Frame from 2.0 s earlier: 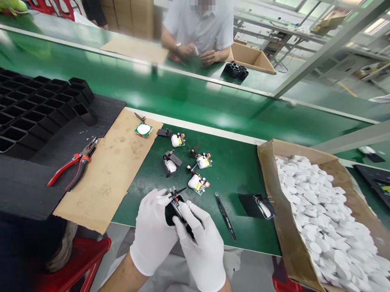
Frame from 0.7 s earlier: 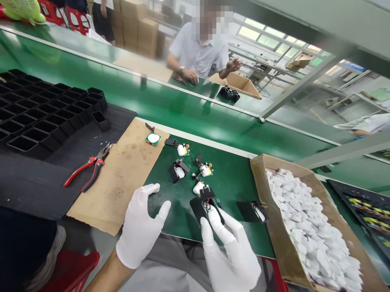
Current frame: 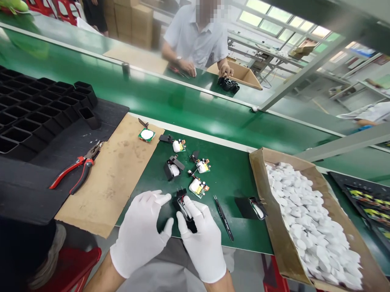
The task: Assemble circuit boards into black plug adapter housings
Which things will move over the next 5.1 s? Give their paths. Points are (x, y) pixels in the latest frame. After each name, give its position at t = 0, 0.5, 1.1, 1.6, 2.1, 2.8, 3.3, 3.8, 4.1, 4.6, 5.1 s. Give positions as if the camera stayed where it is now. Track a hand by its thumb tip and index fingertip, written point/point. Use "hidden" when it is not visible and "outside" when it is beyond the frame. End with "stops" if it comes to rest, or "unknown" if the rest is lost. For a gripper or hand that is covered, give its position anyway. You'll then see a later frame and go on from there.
black plug adapter with circuit board inside: (185, 211) (185, 213) (181, 221) (181, 222) (180, 215) (210, 210) (216, 217) (204, 213) (200, 214) (198, 214) (197, 212)
left hand: (165, 215)/(169, 196) (180, 209)/(180, 197) (174, 211)/(174, 215) (174, 212)/(174, 213) (171, 214)/(178, 200) (184, 228)/(173, 196) (184, 232)/(173, 199) (184, 229)/(175, 198) (183, 229)/(174, 198) (179, 221)/(182, 203) (181, 220)/(182, 202)
right hand: (184, 212)/(183, 196) (185, 216)/(190, 201) (188, 224)/(192, 209) (185, 225)/(192, 212) (184, 218)/(184, 206) (217, 214)/(210, 201) (226, 222)/(223, 210) (206, 218)/(204, 208) (205, 220)/(202, 210) (195, 218)/(197, 203) (198, 223)/(207, 211)

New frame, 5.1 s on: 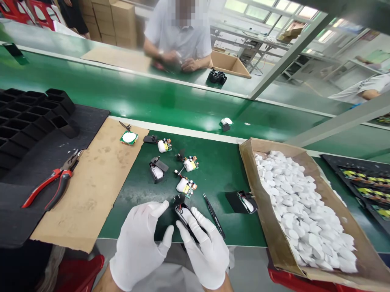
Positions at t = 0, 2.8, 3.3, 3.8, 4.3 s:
black plug adapter with circuit board inside: (183, 213) (205, 98) (176, 100) stops
right hand: (185, 223)/(189, 211) (220, 91)/(220, 103) unknown

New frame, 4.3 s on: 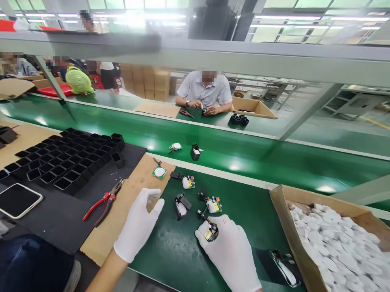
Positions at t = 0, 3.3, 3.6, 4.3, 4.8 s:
red and black pliers: (108, 200) hidden hidden outside outside
black adapter housing: (180, 208) (184, 262) (185, 283) (186, 280) (192, 291)
green circuit board with white pad and plug: (182, 208) (195, 263) (197, 285) (198, 281) (201, 288)
left hand: (160, 198)/(159, 193) (178, 257)/(189, 236) (165, 277)/(194, 248) (168, 276)/(194, 249) (177, 282)/(182, 276)

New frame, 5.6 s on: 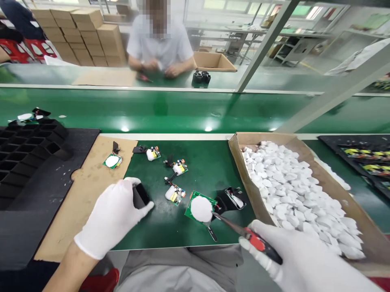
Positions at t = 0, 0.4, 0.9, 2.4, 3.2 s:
red and black pliers: (249, 235) (176, 226) (183, 225) (234, 262) (222, 247)
black adapter housing: (141, 195) (131, 182) (129, 181) (139, 188) (139, 188)
green circuit board with white pad and plug: (201, 208) (149, 210) (150, 208) hidden hidden
black adapter housing: (231, 199) (231, 199) (231, 199) (192, 236) (186, 232)
green circuit board with white pad and plug: (236, 200) (236, 200) (236, 200) (199, 238) (195, 230)
left hand: (145, 200)/(138, 183) (139, 181)/(129, 169) (137, 179)/(124, 164) (176, 229)/(196, 213) (171, 227)/(193, 213)
right hand: (253, 245)/(259, 253) (184, 228)/(187, 233) (193, 232)/(198, 240) (235, 267)/(249, 280) (220, 253)/(230, 250)

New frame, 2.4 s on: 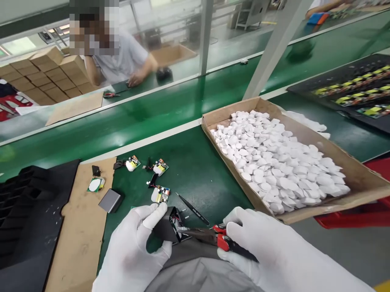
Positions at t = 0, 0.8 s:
red and black pliers: (218, 238) (206, 227)
right hand: (221, 241)/(232, 249) (205, 234)/(215, 227)

